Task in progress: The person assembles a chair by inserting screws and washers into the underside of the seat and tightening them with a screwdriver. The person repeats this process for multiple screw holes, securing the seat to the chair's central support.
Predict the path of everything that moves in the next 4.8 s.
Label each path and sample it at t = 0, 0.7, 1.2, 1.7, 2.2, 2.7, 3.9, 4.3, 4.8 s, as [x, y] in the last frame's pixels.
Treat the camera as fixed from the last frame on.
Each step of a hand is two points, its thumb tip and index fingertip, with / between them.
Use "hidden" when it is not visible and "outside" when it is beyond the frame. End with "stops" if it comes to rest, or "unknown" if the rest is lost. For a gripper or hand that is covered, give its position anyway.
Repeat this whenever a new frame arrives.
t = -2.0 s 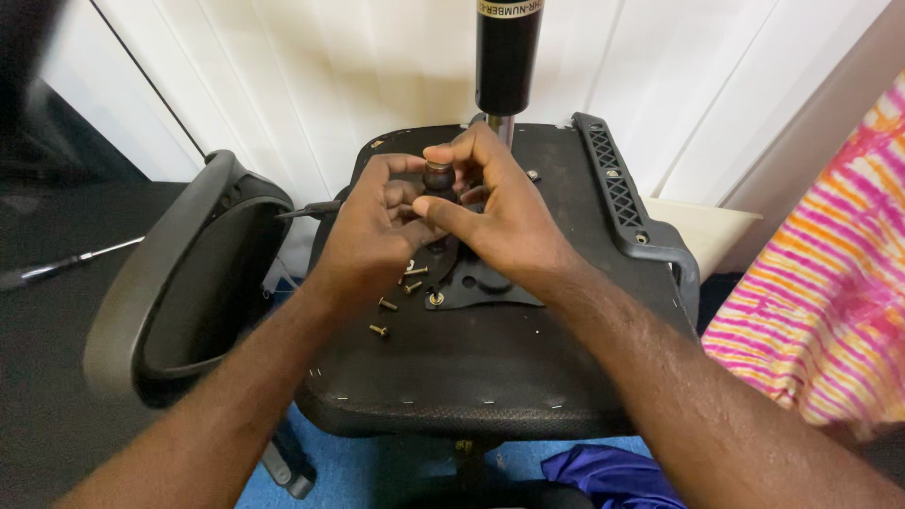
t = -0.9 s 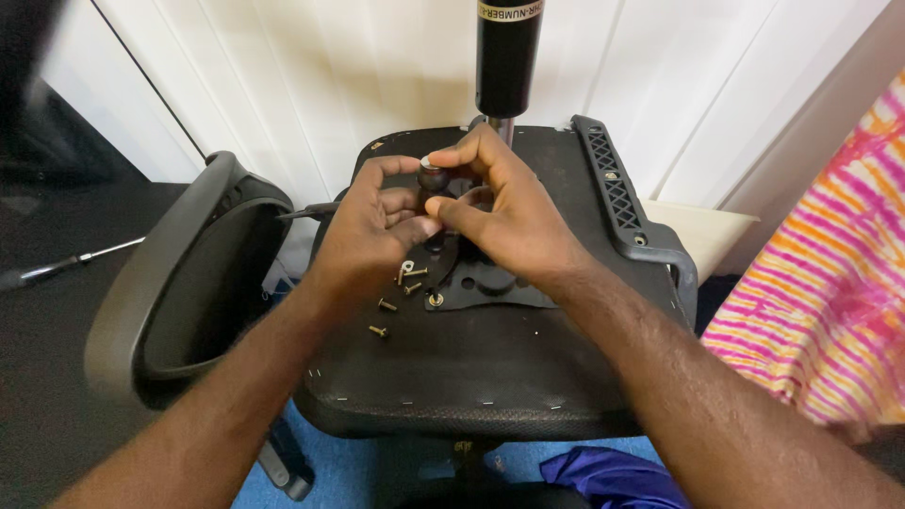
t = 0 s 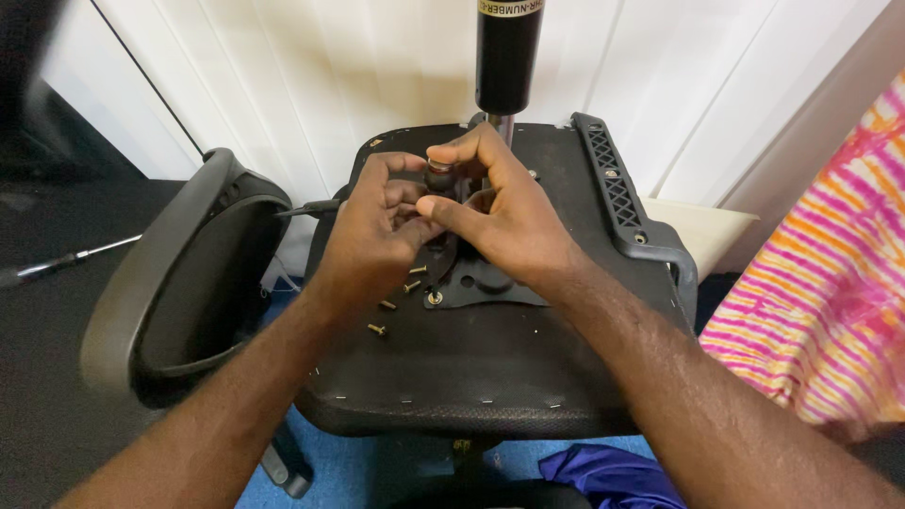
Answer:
left hand: [442, 217]/[423, 161] [450, 225]/[433, 169] [426, 221]/[420, 170] [457, 230]/[438, 173] [428, 221]/[426, 171] [449, 221]/[424, 164] [430, 221]/[417, 162] [434, 223]/[428, 176] [440, 219]/[414, 161]
right hand: [427, 205]/[437, 159] [421, 204]/[433, 170] [443, 196]/[433, 167] [426, 209]/[441, 173] [449, 195]/[433, 160] [423, 203]/[446, 160] [421, 208]/[424, 162] [436, 197]/[435, 167] [410, 202]/[429, 160]

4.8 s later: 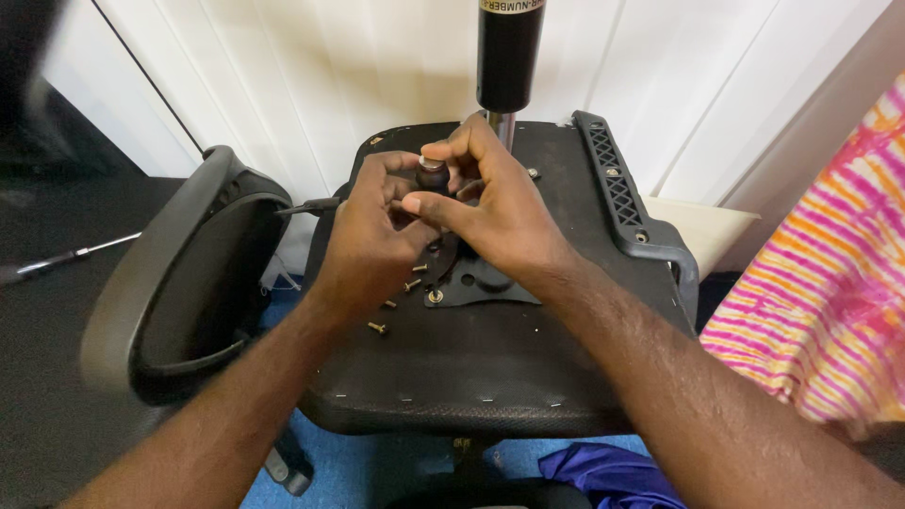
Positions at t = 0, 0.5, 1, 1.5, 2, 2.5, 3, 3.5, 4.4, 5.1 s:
black and red handled screwdriver: [433, 187] [434, 204] [439, 191] [436, 201] [442, 192] [435, 205] [439, 188] [429, 195] [427, 204] [425, 203]
left hand: [441, 217]/[415, 160] [430, 216]/[423, 164] [443, 217]/[418, 159] [430, 222]/[417, 165] [448, 223]/[419, 163] [428, 221]/[420, 167] [441, 222]/[421, 166] [436, 229]/[434, 171] [432, 224]/[426, 165] [432, 226]/[414, 168]
right hand: [411, 201]/[429, 158] [443, 194]/[441, 165] [423, 206]/[437, 163] [442, 192]/[428, 158] [416, 206]/[441, 164] [447, 196]/[437, 163] [420, 203]/[438, 161] [434, 200]/[426, 167] [436, 196]/[428, 162] [438, 192]/[424, 162]

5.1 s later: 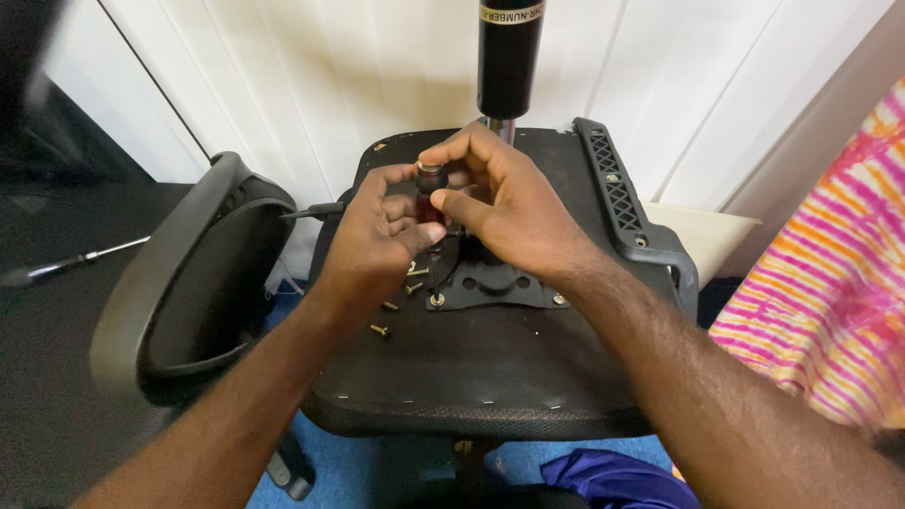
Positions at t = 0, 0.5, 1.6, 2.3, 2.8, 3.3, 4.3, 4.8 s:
black and red handled screwdriver: [428, 208] [435, 203] [433, 184] [438, 188] [425, 204] [441, 192] [433, 199] [423, 208]
right hand: [441, 198]/[428, 168] [412, 222]/[434, 179] [422, 199]/[432, 167] [424, 204]/[435, 165] [434, 205]/[424, 162] [427, 207]/[439, 167] [417, 218]/[432, 180] [431, 202]/[416, 160]

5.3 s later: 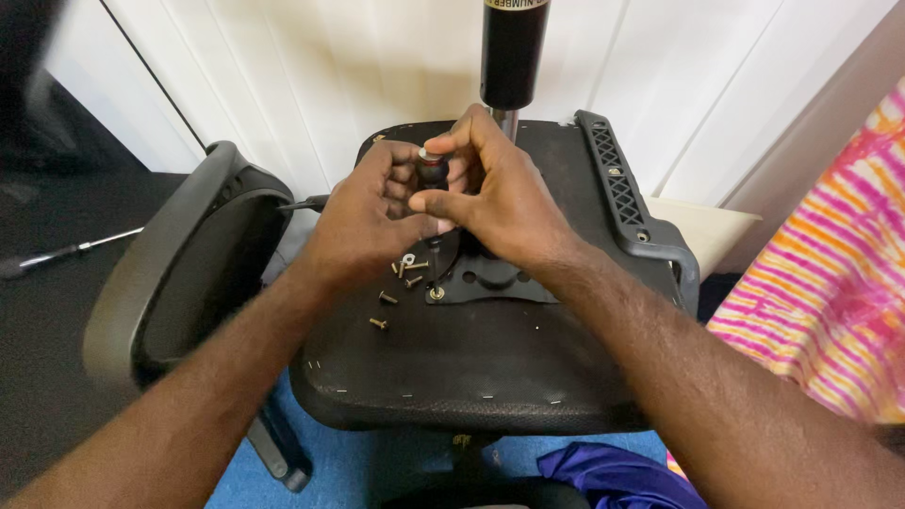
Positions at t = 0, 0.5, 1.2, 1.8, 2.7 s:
left hand: [442, 223]/[425, 166] [417, 212]/[406, 171] [442, 220]/[426, 188] [440, 227]/[422, 194] [443, 222]/[427, 196]
right hand: [417, 203]/[438, 159] [431, 191]/[420, 154] [412, 201]/[428, 162] [431, 196]/[445, 165] [430, 195]/[440, 164]

